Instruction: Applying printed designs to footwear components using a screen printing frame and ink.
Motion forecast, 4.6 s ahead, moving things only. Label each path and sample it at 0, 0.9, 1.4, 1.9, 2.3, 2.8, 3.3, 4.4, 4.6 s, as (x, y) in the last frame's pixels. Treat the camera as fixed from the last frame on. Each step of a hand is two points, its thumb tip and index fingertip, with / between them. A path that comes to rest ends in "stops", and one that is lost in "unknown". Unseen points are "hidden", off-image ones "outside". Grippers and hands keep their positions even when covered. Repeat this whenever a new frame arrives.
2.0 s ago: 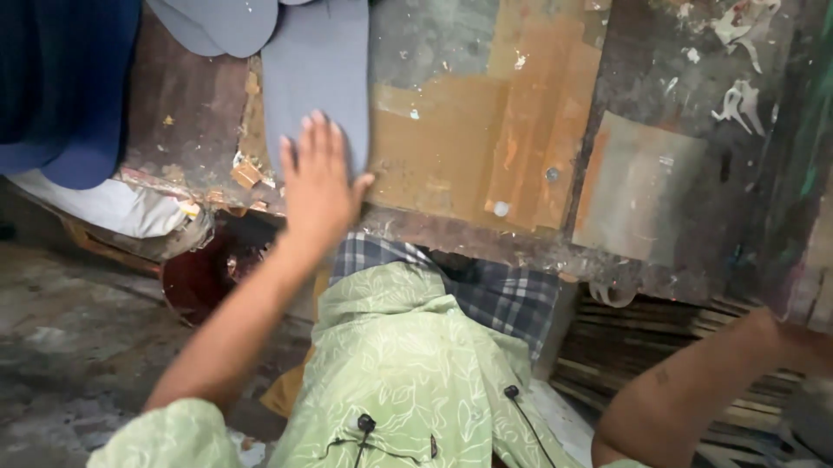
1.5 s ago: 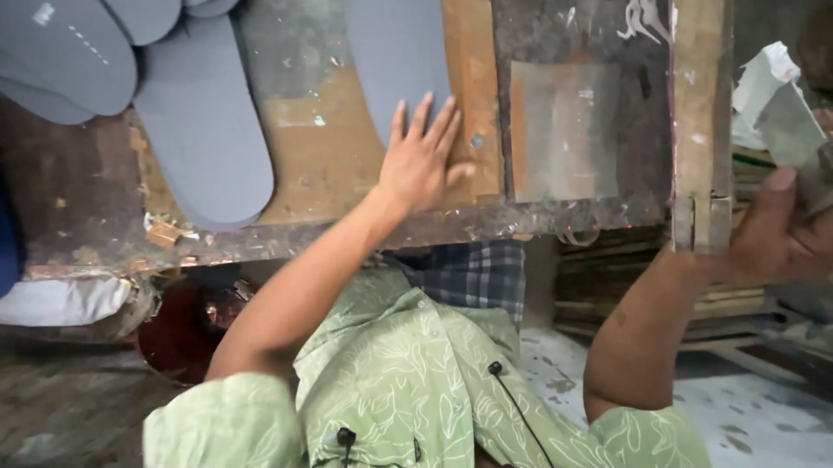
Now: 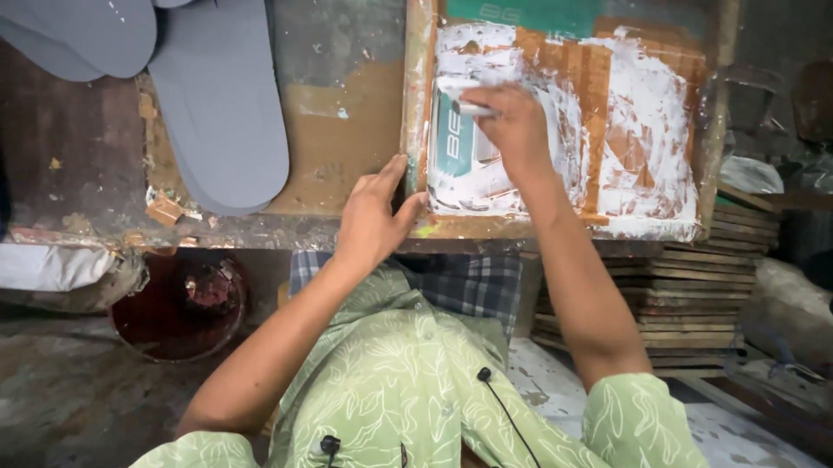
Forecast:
wooden screen printing frame: (566, 114) (688, 104) (764, 80) (721, 169) (720, 199) (714, 195) (726, 206) (557, 137) (553, 132)
ink-covered squeegee: (469, 104) (757, 175) (810, 162) (765, 190) (800, 206) (793, 192) (808, 204) (473, 219) (470, 182)
gray insole: (221, 104) (221, 104) (221, 104) (265, 117) (450, 76) (448, 121) (457, 89) hidden hidden
left hand: (422, 197)/(400, 154) (429, 77)/(414, 78) unknown
right hand: (479, 122)/(464, 102) (759, 230)/(791, 207) (796, 236)/(826, 221) (747, 240)/(773, 237) (803, 261)/(777, 253) (800, 244)/(806, 219) (818, 253)/outside (480, 236)/(472, 211) (485, 197)/(476, 174)

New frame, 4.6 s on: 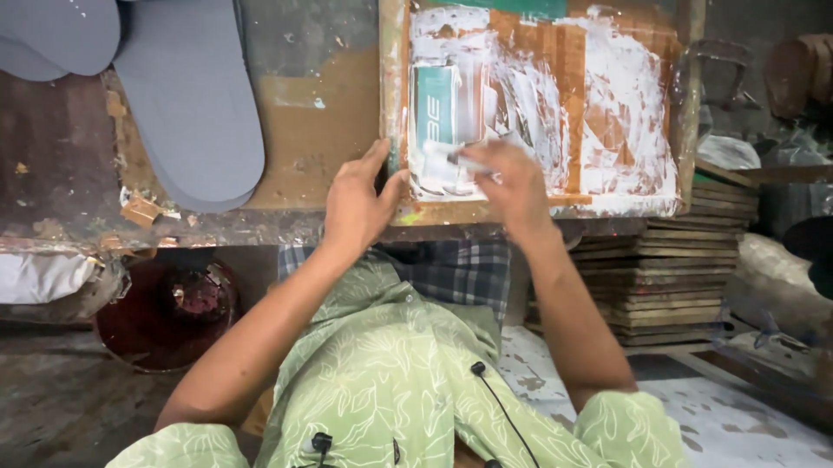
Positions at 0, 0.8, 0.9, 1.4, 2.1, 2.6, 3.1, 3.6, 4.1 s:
wooden screen printing frame: (540, 104) (552, 103) (584, 107) (718, 135) (720, 133) (711, 168) (659, 161) (544, 111) (541, 118)
ink-covered squeegee: (458, 161) (476, 175) (552, 170) (783, 198) (764, 133) (790, 164) (728, 151) (486, 87) (463, 160)
gray insole: hidden (393, 61) (393, 61) (446, 75) hidden hidden hidden hidden hidden
gray insole: (191, 99) (191, 99) (191, 99) (191, 99) (218, 109) (437, 57) (447, 93) hidden hidden
left hand: (404, 175)/(384, 140) (431, 182)/(427, 137) (460, 178)/(470, 131) (409, 57)/(407, 54) (291, 213)/(277, 189) (495, 160)/(485, 92) (489, 235)/(488, 167) (409, 157)/(384, 137) (417, 166)/(383, 140)
right hand: (474, 176)/(464, 152) (496, 196)/(486, 172) (567, 194)/(564, 167) (790, 246)/(810, 226) (768, 205)/(756, 208) (798, 211)/(786, 190) (747, 201)/(761, 184) (505, 101)/(488, 78) (455, 172)/(463, 142)

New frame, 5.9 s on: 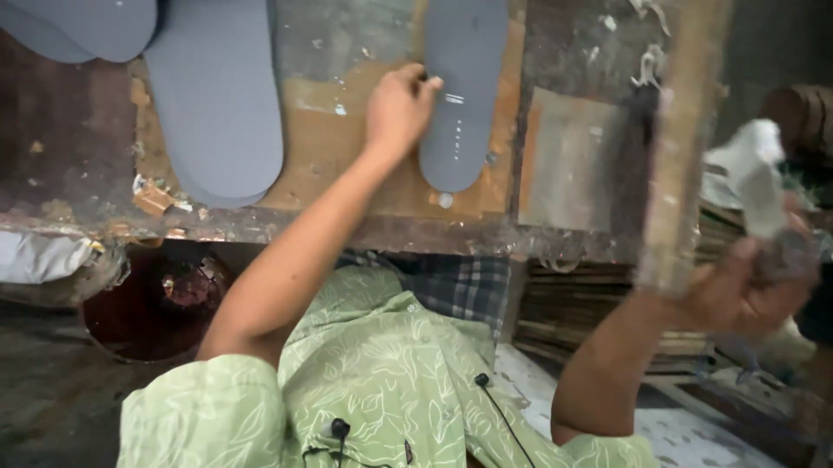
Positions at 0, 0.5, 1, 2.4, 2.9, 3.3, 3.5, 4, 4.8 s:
wooden screen printing frame: (683, 143) (699, 159) (712, 172) (704, 198) (701, 195) (562, 144) (557, 135) (560, 124) (618, 138)
ink-covered squeegee: (758, 189) (763, 176) (768, 166) (776, 192) (770, 190) (502, 189) (473, 212) (476, 108) (634, 176)
gray insole: (217, 96) (217, 96) (337, 119) (467, 86) (465, 111) hidden hidden hidden (447, 95)
left hand: (436, 83)/(422, 78) (250, 9)/outside (410, 214)/(399, 181) (473, 168)/(498, 138) (471, 224)/(487, 201) (432, 175)/(412, 147) (423, 176)/(401, 145) (423, 192)/(406, 150) (430, 98)/(420, 73)

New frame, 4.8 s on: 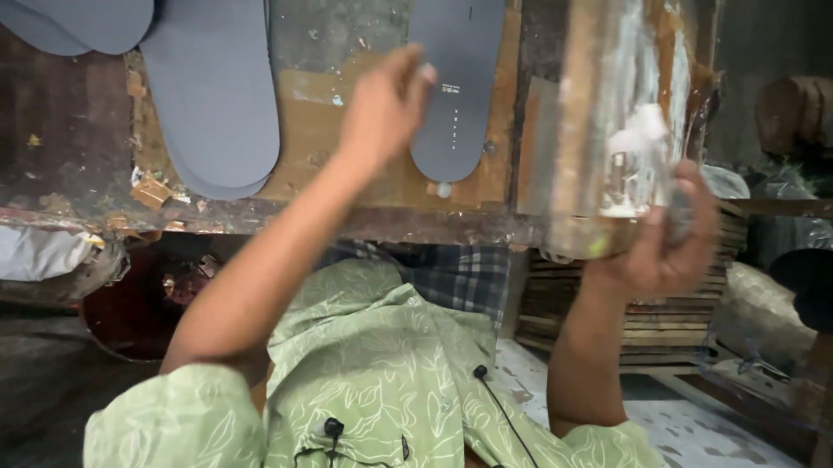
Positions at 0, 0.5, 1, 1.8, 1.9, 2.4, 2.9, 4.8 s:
wooden screen printing frame: (631, 124) (738, 107) (731, 134) (718, 186) (672, 170) (567, 128) (577, 120) hidden
ink-covered squeegee: (647, 162) hidden hidden (793, 190) (726, 175) (489, 194) (472, 177) hidden
gray insole: (454, 81) outside hidden hidden hidden hidden hidden hidden
gray insole: (211, 91) (211, 91) (259, 92) (464, 102) (187, 11) stops
gray insole: hidden hidden hidden (240, 100) (240, 100) (240, 100) (240, 100) (420, 93)
left hand: (437, 84)/(426, 59) outside (325, 162)/(322, 149) (508, 255)/(506, 187) (514, 240)/(512, 172) (435, 181)/(404, 148) (430, 182)/(414, 147) (481, 208)/(465, 147)
right hand: (657, 213)/(683, 188) (760, 232)/(776, 228) unknown

